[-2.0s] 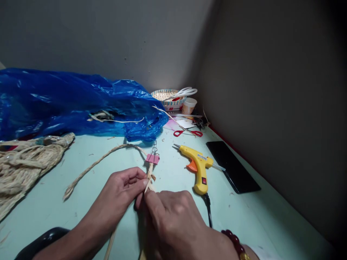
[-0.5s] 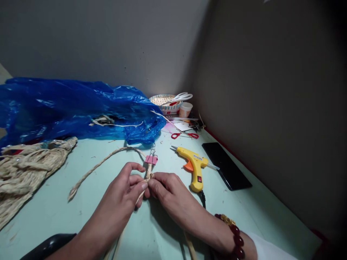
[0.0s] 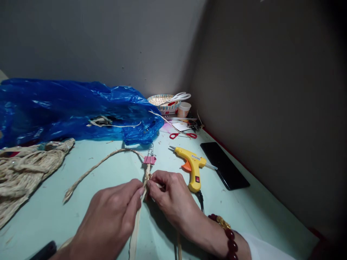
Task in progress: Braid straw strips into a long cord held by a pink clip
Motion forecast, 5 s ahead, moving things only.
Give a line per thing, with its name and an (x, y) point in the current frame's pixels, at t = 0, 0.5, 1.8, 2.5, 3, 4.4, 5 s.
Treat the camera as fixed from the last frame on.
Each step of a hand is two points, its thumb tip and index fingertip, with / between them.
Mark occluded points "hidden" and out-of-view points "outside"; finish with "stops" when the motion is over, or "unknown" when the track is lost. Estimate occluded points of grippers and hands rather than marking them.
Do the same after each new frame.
left hand: (144, 190)/(140, 206) (141, 213)/(148, 199) (150, 183)/(141, 193) (149, 184)/(143, 191) (148, 185)/(147, 183) (153, 207)/(143, 223) (148, 185)/(143, 196)
right hand: (151, 183)/(151, 197) (145, 184)/(149, 200) (151, 188)/(157, 199) (141, 208)/(141, 207) (143, 187)/(142, 196) (148, 187)/(145, 203) (148, 189)/(146, 204)

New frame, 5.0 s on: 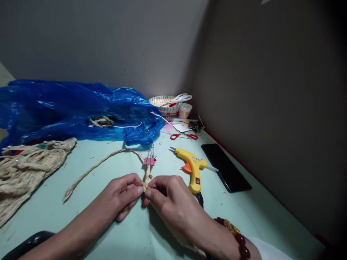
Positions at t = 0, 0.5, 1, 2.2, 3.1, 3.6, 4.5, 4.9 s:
left hand: (148, 185)/(143, 196) (148, 190)/(141, 201) (149, 188)/(143, 199) (148, 188)/(141, 200) (137, 211)/(145, 208) unknown
right hand: (148, 189)/(145, 205) (147, 202)/(151, 215) (137, 213)/(141, 207) (147, 189)/(151, 209) (147, 193)/(159, 209) (146, 191)/(142, 212) (151, 198)/(156, 210) (152, 222)/(143, 212)

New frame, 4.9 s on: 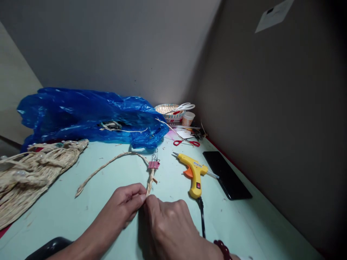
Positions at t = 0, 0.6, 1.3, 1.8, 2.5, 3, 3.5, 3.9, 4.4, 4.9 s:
left hand: (152, 193)/(144, 206) (149, 196)/(149, 202) (147, 200)/(144, 215) (142, 220)/(150, 229) (157, 198)/(153, 207) (155, 199)/(144, 210) (153, 198)/(145, 212) (156, 201)/(148, 211) (153, 202)/(147, 213) (152, 199)/(147, 217)
right hand: (153, 221)/(145, 211) (146, 191)/(145, 206) (151, 195)/(152, 216) (151, 198)/(162, 216) (151, 194)/(148, 216) (161, 208)/(158, 216) (149, 230)/(146, 219) (136, 237)/(141, 238) (154, 196)/(157, 211) (151, 200)/(151, 212)

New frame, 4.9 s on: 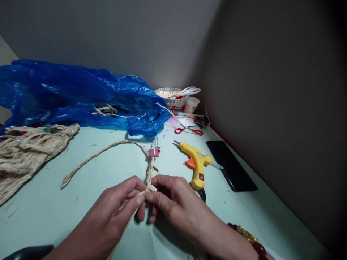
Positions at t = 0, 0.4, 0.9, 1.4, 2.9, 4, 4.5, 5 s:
left hand: (150, 192)/(145, 211) (139, 197)/(142, 201) unknown
right hand: (149, 193)/(149, 206) (149, 188)/(153, 204) (151, 192)/(150, 209) (146, 192)/(146, 207) (146, 193)/(147, 205) (148, 197)/(155, 218) (148, 197)/(162, 216) (140, 202)/(141, 220)

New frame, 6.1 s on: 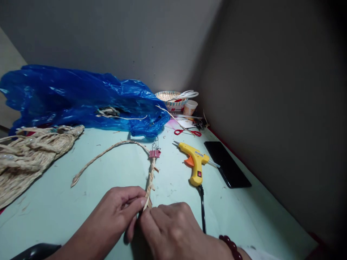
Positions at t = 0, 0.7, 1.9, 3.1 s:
left hand: (151, 196)/(146, 216) (150, 197)/(149, 216) (138, 232)/(155, 229) (153, 200)/(141, 223)
right hand: (145, 228)/(142, 231) (139, 202)/(143, 211) (146, 200)/(147, 208) (149, 224)/(145, 227)

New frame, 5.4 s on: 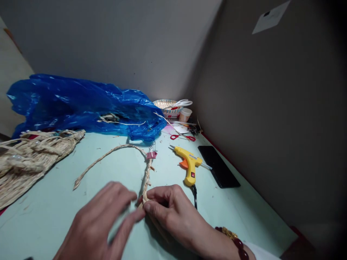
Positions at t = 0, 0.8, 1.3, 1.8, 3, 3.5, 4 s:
right hand: (146, 204)/(142, 223) (149, 206)/(144, 214) (147, 220)/(144, 229) unknown

